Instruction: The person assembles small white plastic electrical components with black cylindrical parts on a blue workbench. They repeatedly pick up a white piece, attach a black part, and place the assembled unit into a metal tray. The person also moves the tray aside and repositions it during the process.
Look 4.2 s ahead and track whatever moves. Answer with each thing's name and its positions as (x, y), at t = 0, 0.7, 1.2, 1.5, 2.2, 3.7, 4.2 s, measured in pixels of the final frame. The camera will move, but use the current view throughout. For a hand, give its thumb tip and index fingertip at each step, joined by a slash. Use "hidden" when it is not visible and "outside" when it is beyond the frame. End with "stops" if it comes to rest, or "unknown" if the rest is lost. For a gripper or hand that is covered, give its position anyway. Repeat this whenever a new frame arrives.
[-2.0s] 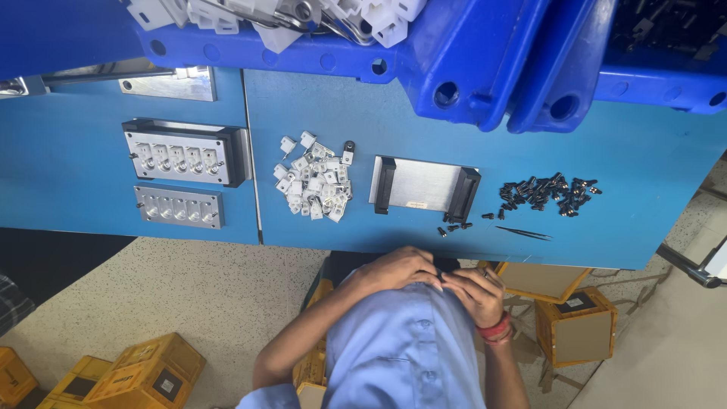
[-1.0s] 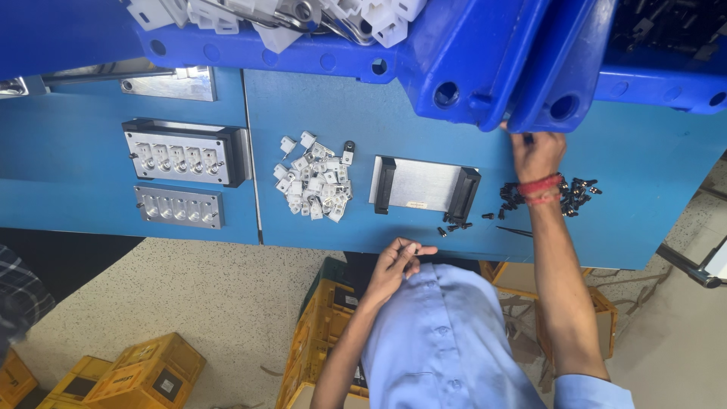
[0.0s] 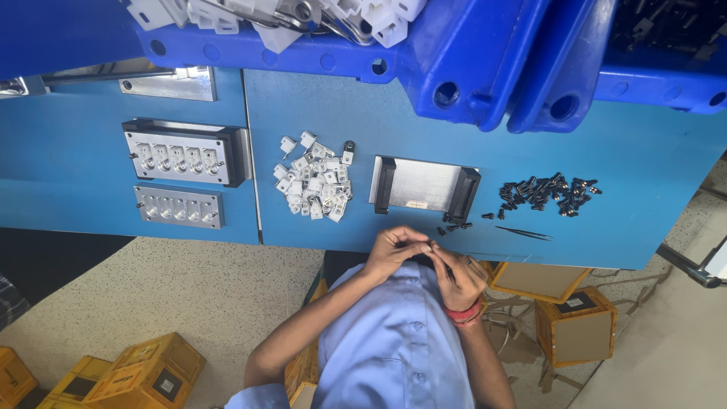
five-slot metal tray: (178, 207) (178, 207) (178, 207) (178, 207) (178, 207) (434, 203) (425, 196)
left hand: (426, 246)/(428, 238) (381, 251)/(387, 240) (391, 261)/(397, 250) (412, 269)/(421, 261) (279, 240)/(261, 212) (470, 233)/(473, 179) (435, 209)/(414, 161)
right hand: (432, 253)/(440, 245) (480, 215)/(492, 196) (499, 112)/(503, 103) (424, 277)/(423, 272) (379, 265)/(383, 249) (453, 259)/(455, 246) (451, 258)/(454, 246)

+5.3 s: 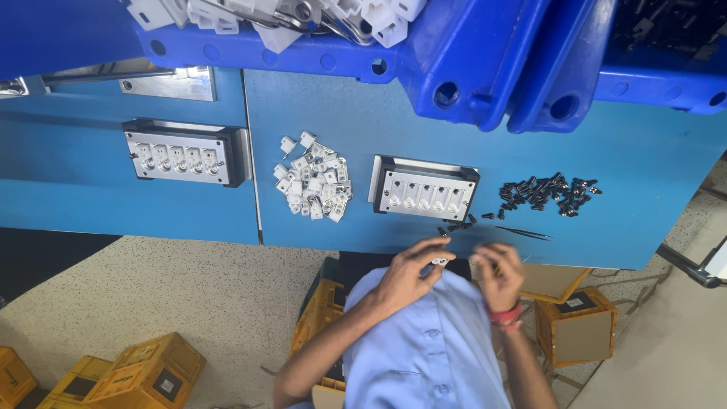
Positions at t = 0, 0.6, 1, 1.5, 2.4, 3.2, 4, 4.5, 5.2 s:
black tweezers: (524, 233) (470, 295) (448, 294) (474, 220) hidden hidden hidden hidden (411, 286)
small white plastic component: (440, 261) (440, 261) (419, 260) (461, 206) (458, 199) stops
small white plastic component: hidden hidden hidden hidden (351, 229) (361, 244) (388, 259) (407, 271) (385, 262)
small black cylindrical part: (442, 232) (442, 232) (442, 232) (442, 232) hidden (426, 250) hidden hidden hidden
left hand: (442, 267)/(451, 255) (442, 266)/(448, 248) (431, 270)/(434, 247) (331, 157)/(304, 140) (359, 229)/(358, 222) (368, 249)/(367, 232) (401, 274)/(395, 245) (422, 287)/(418, 258) (395, 268)/(398, 250)
right hand: (479, 259)/(480, 249) (475, 315)/(479, 311) (447, 310)/(445, 304) (452, 216)/(468, 200) (436, 257)/(440, 244) (427, 252)/(425, 243) (412, 269)/(409, 258) (423, 280)/(418, 271) (418, 302)/(410, 291)

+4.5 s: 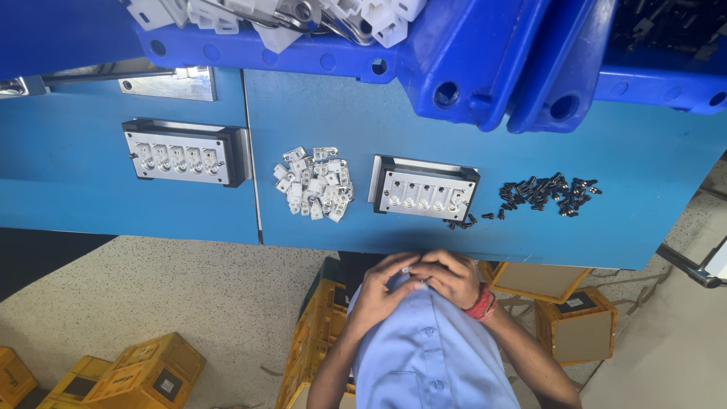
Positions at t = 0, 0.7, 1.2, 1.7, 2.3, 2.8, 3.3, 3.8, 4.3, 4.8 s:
black tweezers: hidden (409, 286) hidden hidden (475, 242) (469, 255) (453, 255) (436, 255) (413, 282) hidden
small white plastic component: (406, 270) (384, 262) (412, 265) (444, 195) stops
small white plastic component: hidden hidden hidden hidden (383, 240) (401, 243) (401, 249) (406, 258) (393, 261) (427, 216)
left hand: (421, 286)/(417, 257) (394, 267)/(397, 250) (409, 292)/(408, 247) (347, 198)/(315, 196) (387, 248)/(382, 233) (404, 251)/(406, 233) (402, 255)/(406, 237) (406, 265)/(414, 245) (393, 268)/(404, 248) (355, 223)/(336, 217)
right hand: (422, 279)/(416, 270) (416, 302)/(408, 290) (407, 281)/(415, 255) (434, 209)/(450, 185) (458, 234)/(469, 227) (451, 244)/(458, 237) (417, 274)/(419, 264) (438, 267)/(434, 258) (414, 297)/(409, 289) (419, 230)/(430, 210)

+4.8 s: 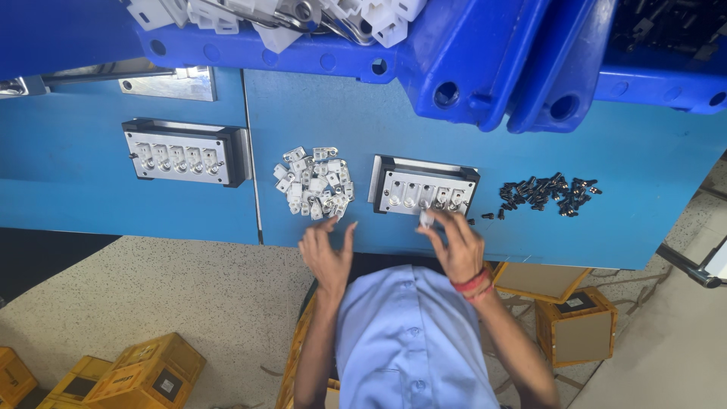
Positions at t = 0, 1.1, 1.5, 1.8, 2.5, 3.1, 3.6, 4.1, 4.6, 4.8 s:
black tweezers: hidden (477, 257) (431, 267) (430, 269) (425, 274) hidden hidden hidden (444, 236) (435, 235)
small white plastic component: (427, 217) (427, 194) stops
small white plastic component: hidden (404, 250) (403, 252) (403, 254) (401, 259) (402, 245) (414, 235) (417, 238) (408, 229) (404, 225)
left hand: (355, 224)/(336, 218) (406, 258)/(414, 239) (398, 275)/(415, 252) (401, 278)/(417, 259) (411, 269)/(413, 249) (401, 289)/(397, 238) (361, 232)/(361, 218) (344, 219)/(335, 209) (357, 232)/(347, 230) (374, 237)/(365, 226)
right hand: (419, 231)/(430, 211) (455, 246)/(461, 242) (407, 273)/(421, 261) (411, 276)/(425, 264) (425, 296)/(421, 284) (403, 254)/(409, 240) (417, 240)/(420, 226) (407, 245)/(420, 232) (417, 231)/(422, 223) (400, 231)/(409, 215)

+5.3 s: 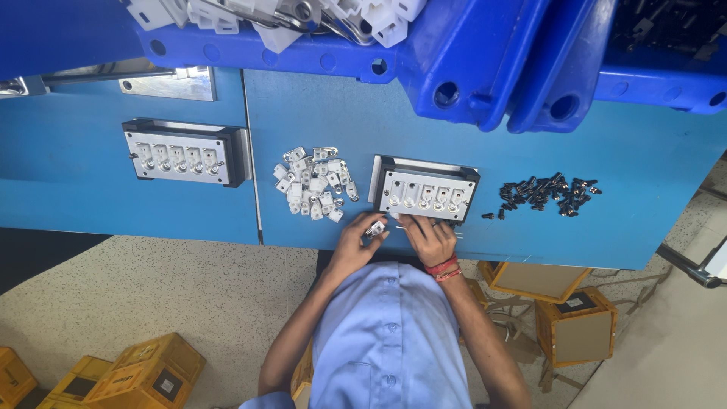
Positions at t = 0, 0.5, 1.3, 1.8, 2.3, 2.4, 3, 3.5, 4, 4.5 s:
black tweezers: (429, 232) hidden hidden hidden hidden hidden hidden (405, 266) (453, 266) (461, 272)
small white plastic component: (394, 215) (409, 213) (411, 192) stops
small white plastic component: (376, 228) (363, 237) (376, 242) (394, 246) (401, 249) (398, 252) (392, 255) (385, 248) (397, 189) (398, 190)
left hand: (385, 234)/(385, 214) (374, 243)/(374, 225) (384, 247)/(386, 232) (398, 251)/(405, 236) (402, 258)/(406, 236) (399, 258)/(405, 237) (392, 259)/(401, 240) (387, 258)/(397, 238) (399, 203)/(393, 177) (429, 213)/(426, 203)
right hand: (405, 222)/(403, 214) (402, 223)/(409, 205) (466, 236)/(470, 229) (452, 242)/(459, 234) (409, 253)/(412, 241) (409, 257)/(413, 246) (419, 262)/(413, 253) (403, 287)/(399, 277) (451, 279)/(451, 278) (462, 279)/(464, 279)

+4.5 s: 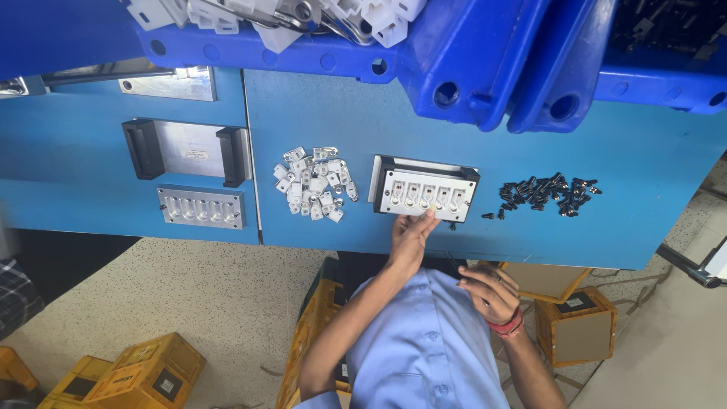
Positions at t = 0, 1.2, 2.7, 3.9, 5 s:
five-slot metal tray: (427, 195) (177, 160) stops
five-slot metal tray: (201, 208) (200, 209) (426, 195) stops
black tweezers: (461, 274) (418, 274) (506, 231) hidden hidden
small white plastic component: (458, 199) (209, 161) stops
small white plastic component: (443, 197) (193, 160) stops
small white plastic component: (428, 194) (176, 158) stops
small white plastic component: (413, 193) (160, 157) stops
small white plastic component: (398, 191) (144, 154) stops
small white plastic component: hidden hidden hidden (361, 226) (378, 268)
left hand: (429, 214)/(426, 204) (227, 211)/(189, 185) (356, 212)/(306, 202) (362, 232)/(358, 219) (385, 277)/(386, 262)
right hand: (462, 281)/(464, 280) (415, 279)/(420, 271) (489, 225)/(503, 212) (433, 256)/(436, 244) (382, 275)/(398, 265)

